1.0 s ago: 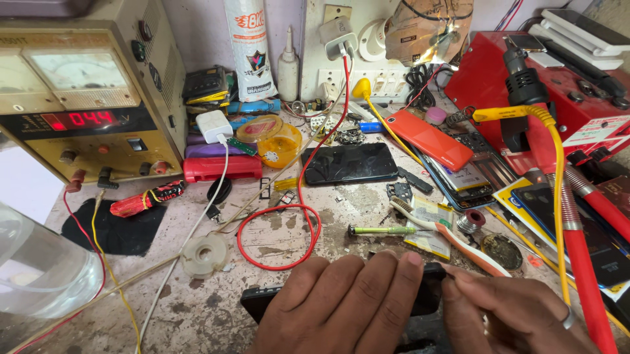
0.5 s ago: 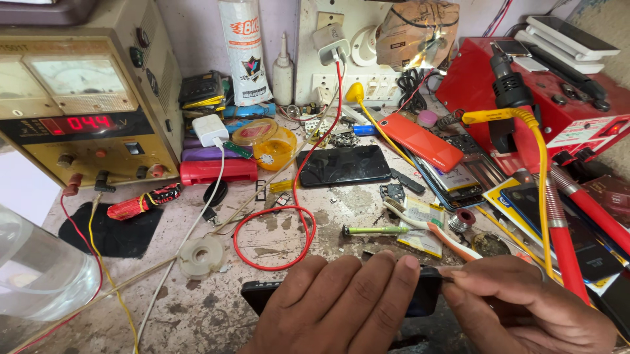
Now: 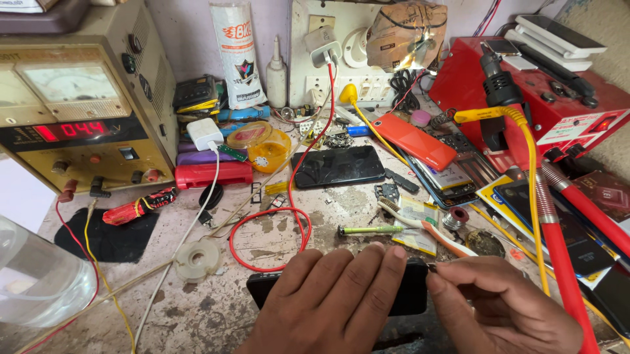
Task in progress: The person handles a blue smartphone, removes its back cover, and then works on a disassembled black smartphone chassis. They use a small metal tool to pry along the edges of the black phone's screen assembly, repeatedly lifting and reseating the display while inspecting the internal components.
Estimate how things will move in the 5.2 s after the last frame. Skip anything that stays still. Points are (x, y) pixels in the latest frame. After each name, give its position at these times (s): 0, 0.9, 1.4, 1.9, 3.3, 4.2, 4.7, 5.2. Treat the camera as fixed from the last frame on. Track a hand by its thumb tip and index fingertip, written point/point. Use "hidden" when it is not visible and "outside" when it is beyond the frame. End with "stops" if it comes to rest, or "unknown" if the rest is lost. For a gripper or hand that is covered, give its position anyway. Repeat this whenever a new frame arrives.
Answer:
small thin metal pry tool: (432, 266) (434, 275) (433, 278) (440, 281) (439, 280) (444, 283) (442, 283) (438, 280)
left hand: (374, 293)/(391, 246) (380, 303)/(396, 256) (382, 302)/(396, 258) (381, 302)/(399, 258) (382, 306)/(398, 266) (386, 305)/(405, 259) stops
right hand: (439, 280)/(451, 266) (434, 283)/(449, 276) (441, 296)/(453, 280) (448, 293)/(458, 282) (445, 295)/(461, 286) (453, 301)/(464, 285) (451, 298)/(460, 284) (446, 294)/(458, 284)

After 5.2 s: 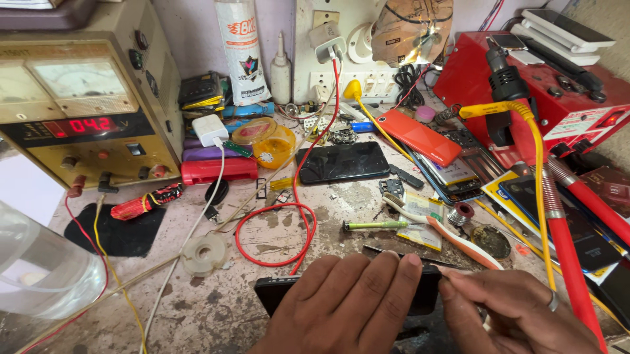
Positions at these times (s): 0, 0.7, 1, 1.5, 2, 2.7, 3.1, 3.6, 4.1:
black smartphone with screen assembly: (348, 295) (344, 297) (342, 300) (350, 298) (350, 301) (391, 284) (366, 276) stops
small thin metal pry tool: (443, 274) (434, 263) (430, 268) (439, 268) (442, 275) (448, 278) (423, 277) (429, 272) (426, 272)
left hand: (391, 297)/(410, 251) (385, 301)/(399, 251) (381, 297)/(397, 252) (388, 308)/(406, 256) (390, 306)/(409, 257) (412, 334)/(425, 248) (398, 305)/(363, 211) (399, 310)/(359, 216) (405, 305)/(366, 204)
right hand: (451, 289)/(464, 278) (443, 280)/(451, 269) (437, 282)/(450, 267) (449, 282)/(460, 272) (446, 288)/(458, 279) (464, 284)/(474, 277) (452, 291)/(457, 264) (434, 284)/(453, 268) (432, 286)/(444, 270)

